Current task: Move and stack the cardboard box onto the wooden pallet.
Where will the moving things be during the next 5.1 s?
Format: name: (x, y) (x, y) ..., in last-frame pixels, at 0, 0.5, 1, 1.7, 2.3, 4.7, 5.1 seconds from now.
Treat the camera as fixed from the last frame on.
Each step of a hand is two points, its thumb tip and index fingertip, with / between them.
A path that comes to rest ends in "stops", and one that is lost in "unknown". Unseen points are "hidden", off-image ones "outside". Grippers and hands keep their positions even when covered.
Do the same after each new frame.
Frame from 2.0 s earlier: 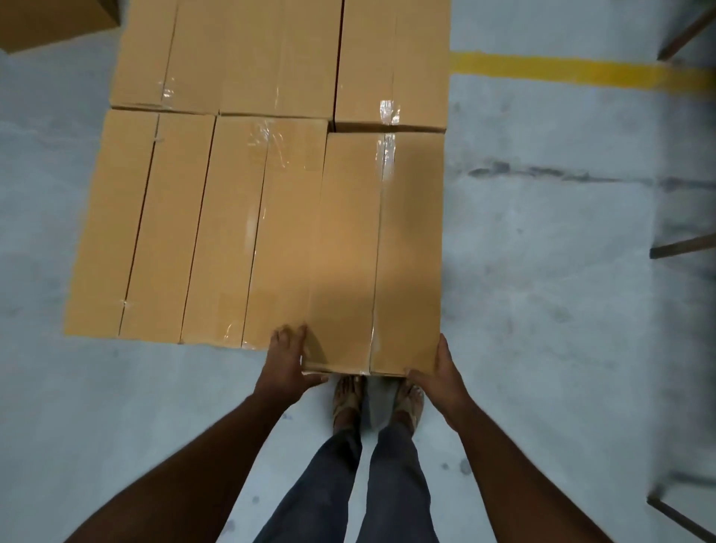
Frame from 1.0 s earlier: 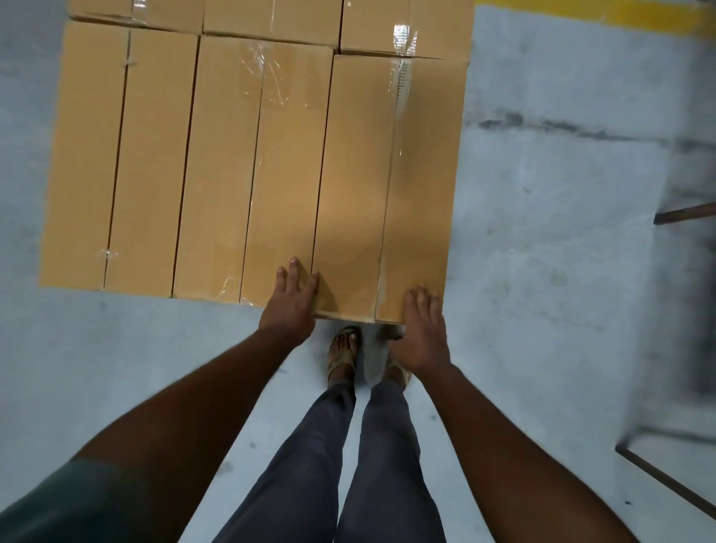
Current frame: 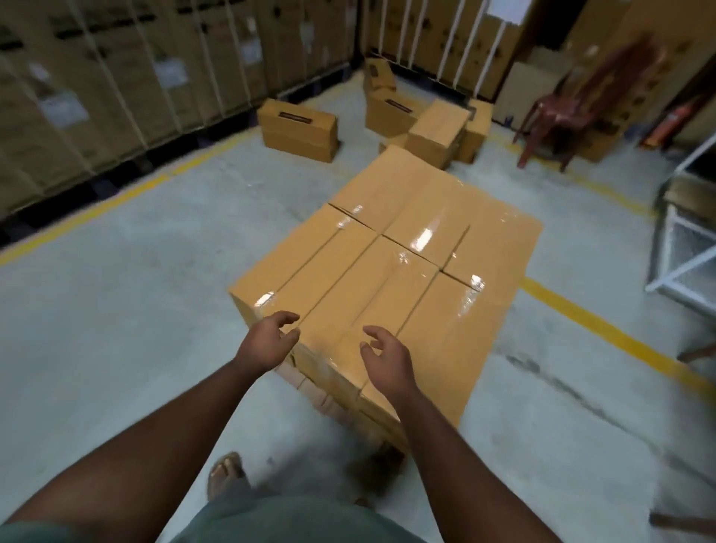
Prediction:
taped brown cardboard box: (299, 130) (299, 130) (299, 130) (299, 130) (299, 130) (306, 140) (290, 95)
left hand: (297, 332)/(296, 320) (71, 278)/(78, 273) (71, 193)/(78, 192) (128, 88)/(133, 86) (205, 42)/(209, 43) (281, 121)/(280, 130) (270, 73)/(274, 76)
right hand: (363, 344)/(363, 329) (169, 253)/(174, 244) (156, 181)/(160, 179) (179, 76)/(182, 76) (235, 41)/(237, 42) (273, 134)/(282, 144) (279, 93)/(284, 103)

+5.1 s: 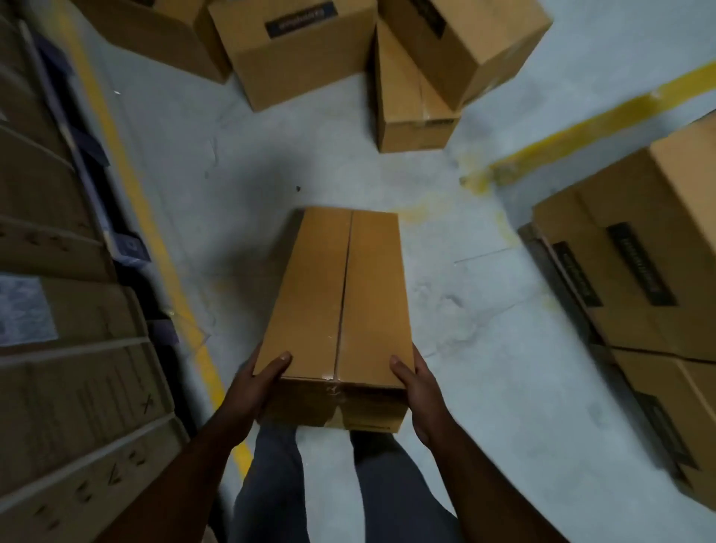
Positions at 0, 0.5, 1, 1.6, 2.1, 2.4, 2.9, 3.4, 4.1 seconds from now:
taped brown cardboard box: (341, 308) (432, 448) outside outside outside outside outside outside outside
left hand: (289, 356)/(284, 341) (341, 533)/(317, 483) outside outside outside outside outside outside outside
right hand: (391, 359)/(398, 344) outside/(551, 469) outside outside outside outside outside outside outside

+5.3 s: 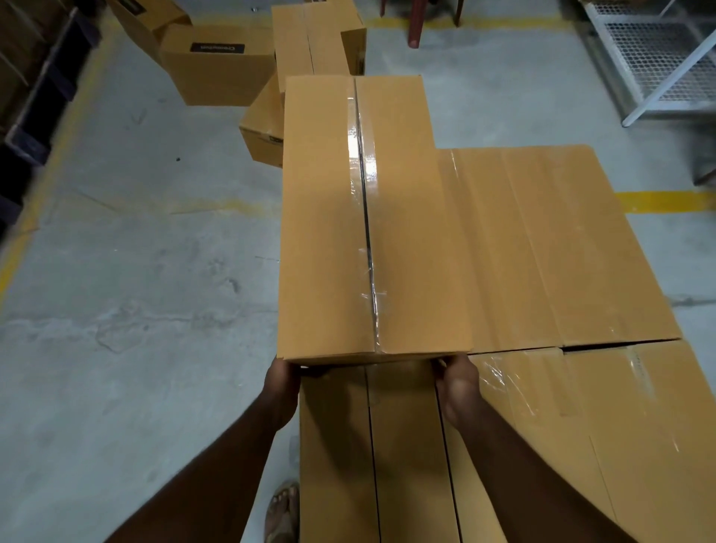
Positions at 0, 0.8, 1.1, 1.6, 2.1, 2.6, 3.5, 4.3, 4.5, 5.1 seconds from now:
taped brown cardboard box: (310, 43) (310, 43) (310, 43) (310, 43) (310, 43) (310, 43) (310, 43) (307, 37) (306, 39) outside
left hand: (296, 344)/(312, 339) (265, 457)/(278, 451) outside outside outside outside outside (293, 43)/(287, 58) (291, 40)/(284, 54) outside
right hand: (444, 348)/(431, 351) (430, 437)/(416, 423) outside outside outside outside outside (321, 52)/(346, 52) (322, 53)/(345, 63) outside

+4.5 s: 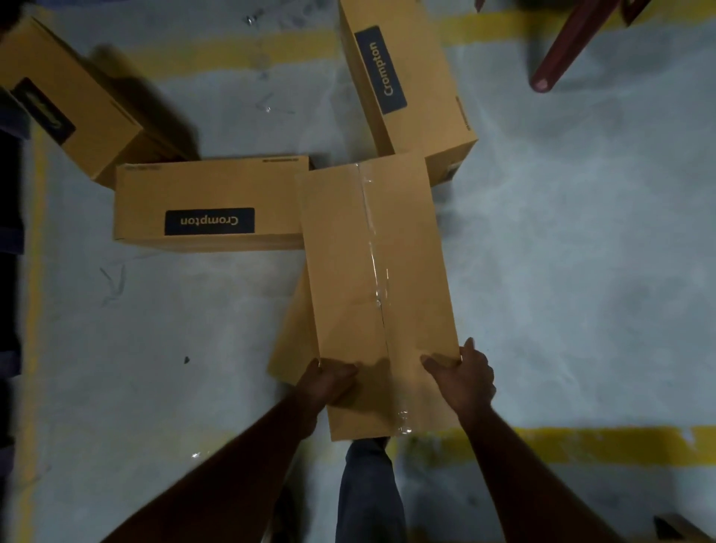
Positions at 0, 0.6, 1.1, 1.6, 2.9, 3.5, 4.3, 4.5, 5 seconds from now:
taped brown cardboard box: (380, 293) (234, 505) outside outside hidden hidden hidden hidden hidden
left hand: (361, 367)/(343, 359) outside/(124, 537) outside unknown
right hand: (421, 357)/(463, 344) outside/(316, 541) outside unknown

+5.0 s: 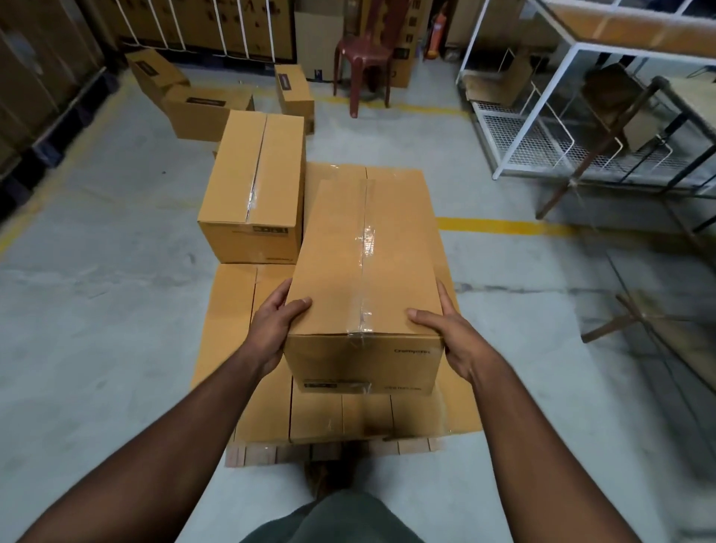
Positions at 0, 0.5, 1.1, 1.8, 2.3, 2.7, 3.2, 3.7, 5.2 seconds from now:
taped brown cardboard box: (365, 269) (358, 185) (338, 196) (345, 203) (340, 202) (350, 184) stops
left hand: (309, 302)/(298, 280) (318, 203)/(302, 182) (316, 196)/(298, 182) (326, 222)/(300, 192) (317, 236)/(303, 196) (315, 244)/(303, 217) (255, 292)/(256, 282) outside outside
right hand: (405, 316)/(429, 278) (395, 215)/(414, 184) (375, 209)/(386, 189) (378, 216)/(390, 202) (375, 219)/(389, 210) (385, 228)/(394, 219) (316, 276)/(314, 269) outside outside

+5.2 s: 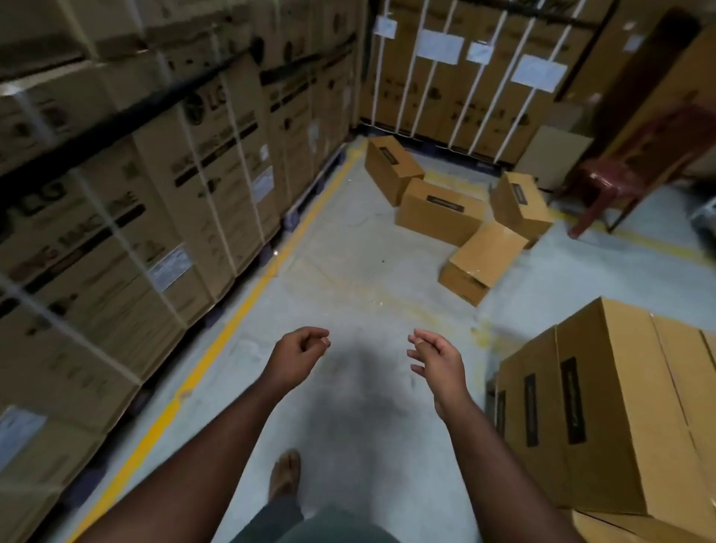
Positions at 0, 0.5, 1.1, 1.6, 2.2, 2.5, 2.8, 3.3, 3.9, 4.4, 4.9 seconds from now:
taped brown cardboard box: (481, 262) (481, 262) (481, 262) (481, 262) (489, 248) (498, 225) (498, 205) (468, 209) (468, 304) (475, 517) outside
left hand: (327, 343)/(329, 339) (421, 236)/(422, 236) (476, 185)/(478, 186) (469, 229)/(467, 230) (468, 247)/(459, 247) (483, 205)/(474, 205) (480, 179)/(467, 182) (442, 187)/(434, 192) (453, 324)/(441, 326) outside unknown
right hand: (417, 341)/(414, 336) (479, 246)/(476, 244) (513, 191)/(510, 191) (490, 231)/(490, 233) (493, 261)/(500, 266) (524, 219)/(528, 225) (529, 196)/(537, 203) (508, 211)/(519, 213) (566, 346)/(575, 345) outside unknown

